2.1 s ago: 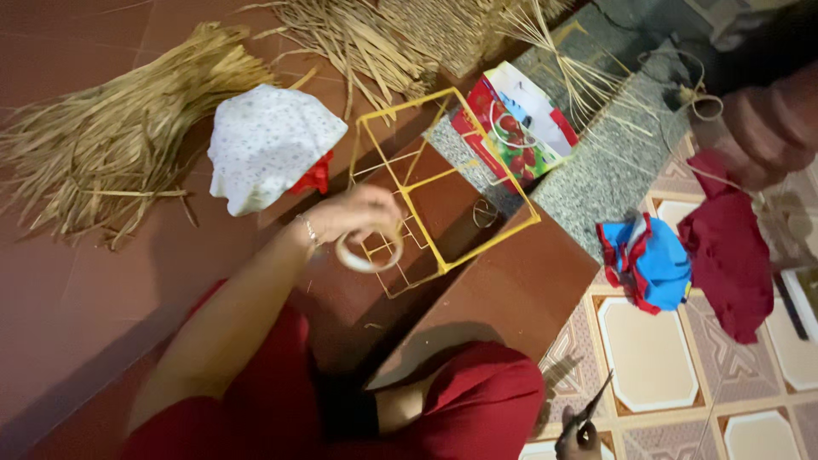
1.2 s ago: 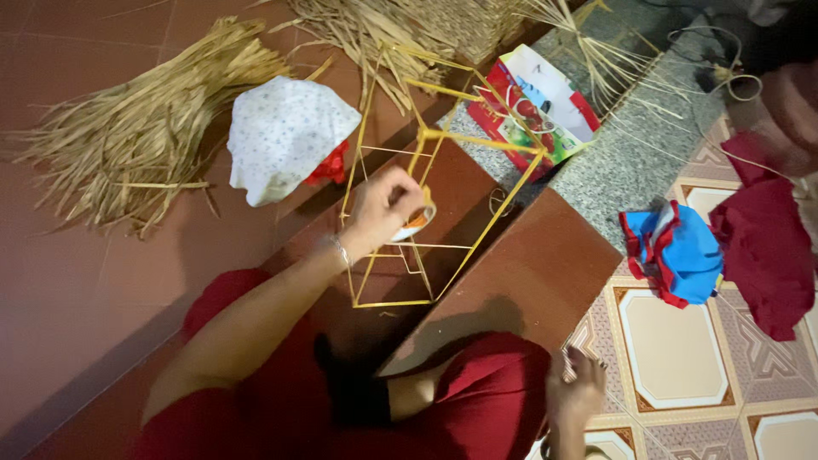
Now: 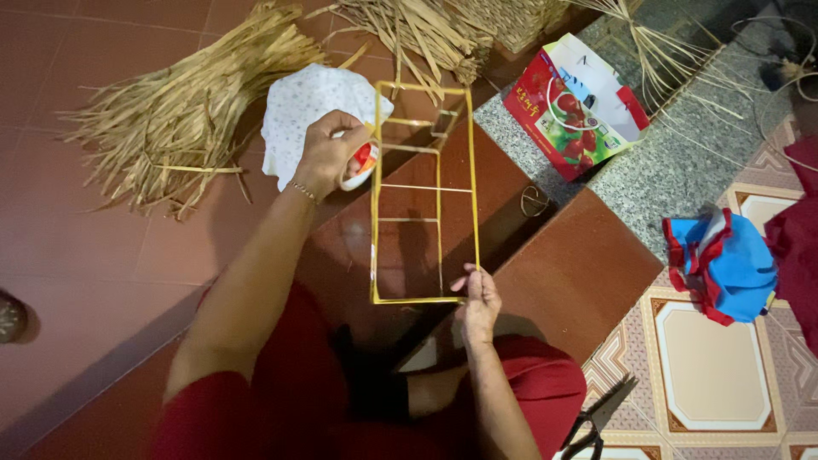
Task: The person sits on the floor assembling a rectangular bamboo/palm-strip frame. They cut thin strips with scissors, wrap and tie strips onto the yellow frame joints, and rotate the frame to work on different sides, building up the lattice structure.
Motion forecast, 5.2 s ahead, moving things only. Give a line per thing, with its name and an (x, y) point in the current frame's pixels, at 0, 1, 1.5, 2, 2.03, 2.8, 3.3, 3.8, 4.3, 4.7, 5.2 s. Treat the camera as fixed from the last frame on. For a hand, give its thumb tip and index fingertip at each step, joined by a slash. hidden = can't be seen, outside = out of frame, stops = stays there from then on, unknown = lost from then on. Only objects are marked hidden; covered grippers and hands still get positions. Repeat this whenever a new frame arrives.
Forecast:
yellow rectangular wire frame: (423, 194) (438, 200) (436, 205) (435, 211) stops
roll of yellow tape: (358, 166) (427, 247) (447, 232) (450, 218) (450, 219) (448, 213) (438, 208) (404, 206) (375, 204) (353, 202) (360, 195)
left hand: (369, 128)/(362, 133) (449, 244)/(453, 240) (446, 238)/(457, 223) (460, 211)/(455, 198) (459, 211)/(454, 199) (456, 207)/(452, 199) (447, 201)/(446, 196) (400, 192)/(384, 182) (396, 198)/(375, 183) (397, 203)/(396, 198) (408, 201)/(404, 192)
right hand: (476, 273)/(467, 266) (461, 252)/(466, 247) (486, 225)/(489, 229) (489, 217)/(490, 223) (489, 217)/(490, 223) (489, 214)/(496, 211) (486, 210)/(495, 212) (489, 211)/(497, 212) (482, 212)/(488, 210) (472, 214)/(485, 213) (479, 212)/(480, 204)

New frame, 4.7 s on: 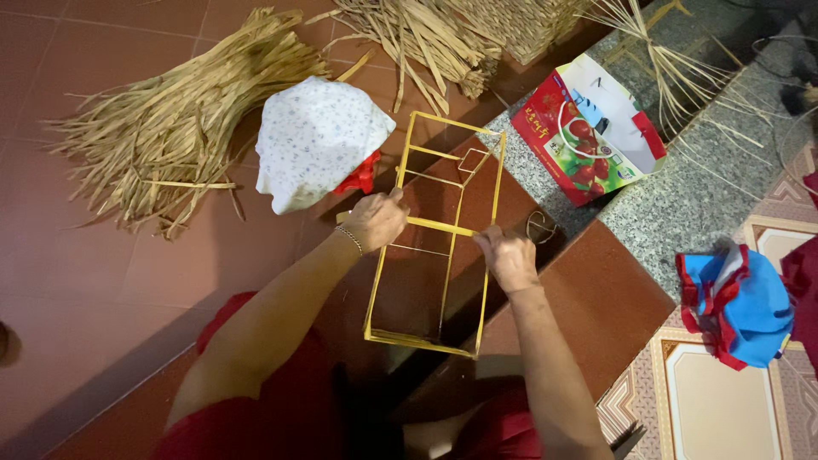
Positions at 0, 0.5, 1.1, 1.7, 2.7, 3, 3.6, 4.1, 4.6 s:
yellow rectangular wire frame: (436, 233) (438, 232) (435, 233) (436, 231) (442, 233) (443, 234) (470, 228) (563, 242) (578, 265)
roll of yellow tape: (351, 218) (359, 211) (356, 213) hidden hidden hidden (496, 217) (612, 259) (606, 267)
left hand: (396, 220)/(396, 215) (408, 219)/(404, 209) (402, 213)/(399, 207) (395, 214)/(401, 210) (387, 217)/(383, 213) (399, 217)/(395, 214) (494, 219)/(497, 213) (614, 254)/(609, 246) (632, 259)/(615, 254)
right hand: (475, 235)/(488, 235) (482, 234)/(483, 226) (484, 239)/(484, 226) (480, 231)/(493, 200) (404, 215)/(409, 211) (407, 211)/(415, 212) (535, 221)/(534, 220) (660, 263)/(658, 266) (650, 295)/(645, 301)

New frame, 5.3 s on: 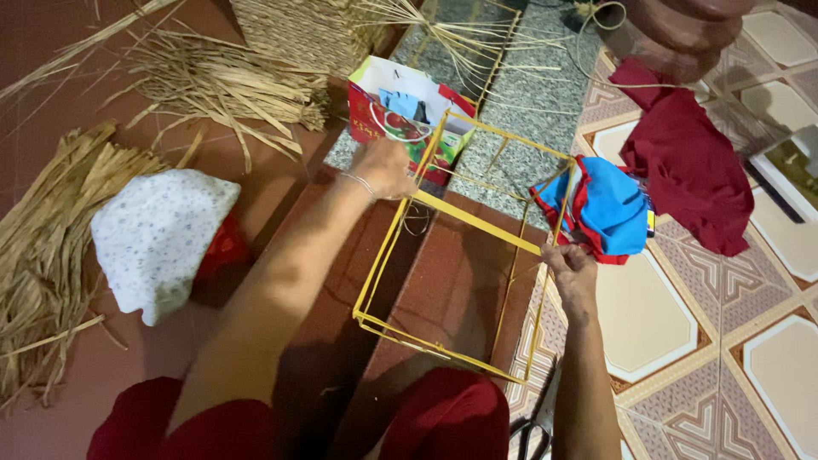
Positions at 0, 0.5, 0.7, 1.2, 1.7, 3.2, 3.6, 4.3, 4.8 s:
yellow rectangular wire frame: (463, 245) (465, 247) (466, 246) (464, 248) (389, 190) (322, 304) (358, 240) (464, 230) (464, 235)
roll of yellow tape: (419, 208) (381, 192) (367, 187) (361, 196) (228, 191) (303, 250) (337, 220) (459, 212) (412, 193)
left hand: (405, 189)/(393, 180) (408, 197)/(409, 179) (413, 198)/(416, 200) (405, 207)/(407, 203) (326, 182)/(312, 186) (325, 224)/(321, 223) (345, 199)/(332, 213) (481, 194)/(465, 207) (443, 185)/(418, 181)
right hand: (546, 248)/(549, 257) (549, 251)/(559, 254) (541, 252)/(556, 245) (533, 244)/(544, 251) (480, 207)/(467, 177) (394, 234)/(395, 243) (447, 197)/(444, 205) (532, 202)/(530, 223) (524, 205)/(519, 216)

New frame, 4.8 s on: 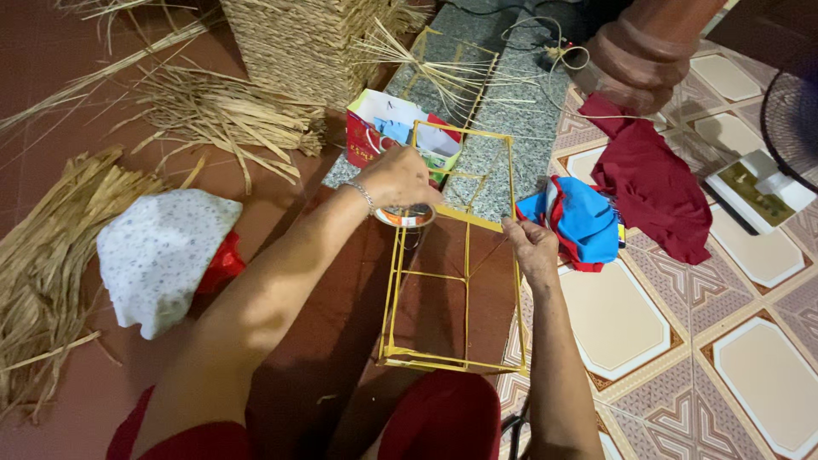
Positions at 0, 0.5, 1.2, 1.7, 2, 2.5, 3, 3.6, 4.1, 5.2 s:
yellow rectangular wire frame: (454, 249) (455, 248) (454, 247) (421, 217) (326, 223) (274, 281) (282, 296) (287, 294) stops
roll of yellow tape: (405, 210) (381, 225) (366, 220) hidden hidden hidden (251, 336) (251, 341) (252, 336) (262, 342)
black scissors: (516, 428) (516, 428) (516, 428) (516, 428) (516, 428) (516, 428) (529, 422) (535, 402) (366, 389) (256, 361)
left hand: (433, 201)/(411, 198) (412, 216)/(397, 196) (411, 206)/(414, 202) (389, 194)/(382, 183) (299, 222)/(283, 209) (258, 281)/(237, 285) (262, 300)/(253, 313) (259, 305)/(263, 294) (262, 301)/(256, 300) (265, 306)/(264, 303)
right hand: (508, 222)/(503, 233) (507, 224)/(504, 236) (500, 229)/(516, 228) (480, 209)/(492, 192) (405, 227)/(419, 193) (573, 361)/(574, 357) (531, 447)/(554, 436) (550, 363)/(563, 378) (464, 339)/(427, 360) (283, 317)/(292, 343)

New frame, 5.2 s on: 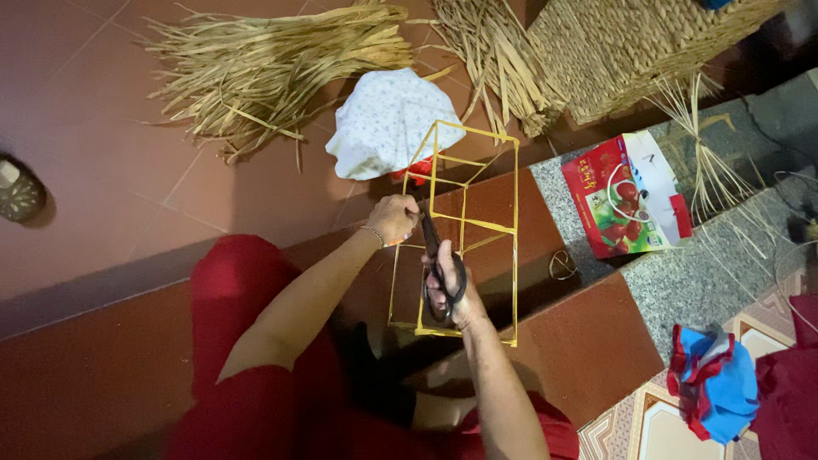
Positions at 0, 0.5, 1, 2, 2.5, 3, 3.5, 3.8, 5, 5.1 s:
yellow rectangular wire frame: (460, 233) (464, 232) (476, 232) (476, 232) (476, 232) (476, 232) (476, 232) (476, 232) (439, 228) (439, 229)
roll of yellow tape: (394, 238) (403, 232) (451, 288) (467, 316) (514, 274) (525, 276) (535, 274) (547, 301) (589, 409) (593, 417)
black scissors: (438, 266) (527, 285) (571, 337) (570, 354) stops
left hand: (419, 216)/(418, 212) (432, 212)/(426, 212) (472, 281)/(470, 280) (494, 303)/(486, 311) (492, 332)/(527, 312) (516, 284)/(506, 258) (514, 277)/(515, 273) (525, 302)/(525, 293) (477, 279)/(469, 278) (482, 278)/(477, 273)
right hand: (448, 242)/(424, 262) (545, 284)/(512, 281) (545, 332)/(581, 337) (508, 317)/(519, 301) (510, 315)/(503, 317) (498, 310)/(502, 307) (515, 307)/(516, 302) (557, 338)/(555, 314) (575, 381)/(579, 378) (535, 351)/(531, 340)

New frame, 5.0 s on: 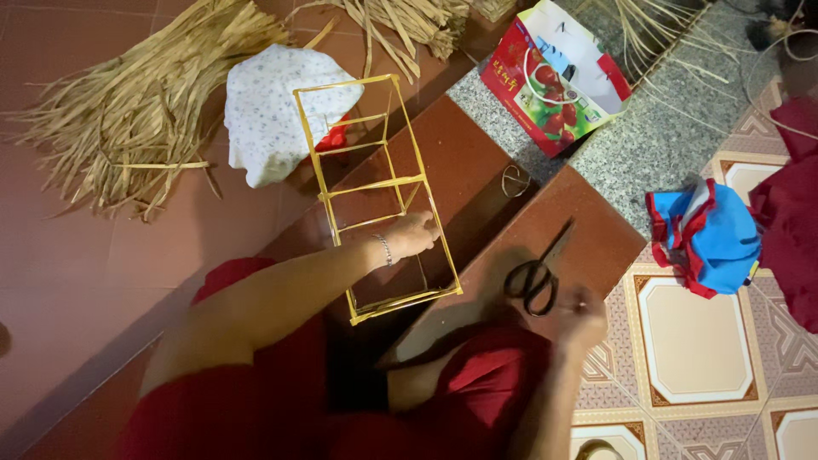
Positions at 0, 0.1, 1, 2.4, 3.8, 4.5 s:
yellow rectangular wire frame: (376, 198) (376, 199) (405, 194) (497, 172) (428, 182) (421, 185)
left hand: (440, 230)/(434, 232) (445, 227)/(440, 224) (363, 177)/(366, 179) (415, 209)/(420, 227) (414, 161)/(425, 177) (396, 134)/(415, 155)
right hand: (573, 288)/(576, 283) (522, 276)/(515, 267) (486, 248)/(494, 245) (498, 233)/(481, 227) (470, 237)/(457, 231) (469, 237)/(460, 231)

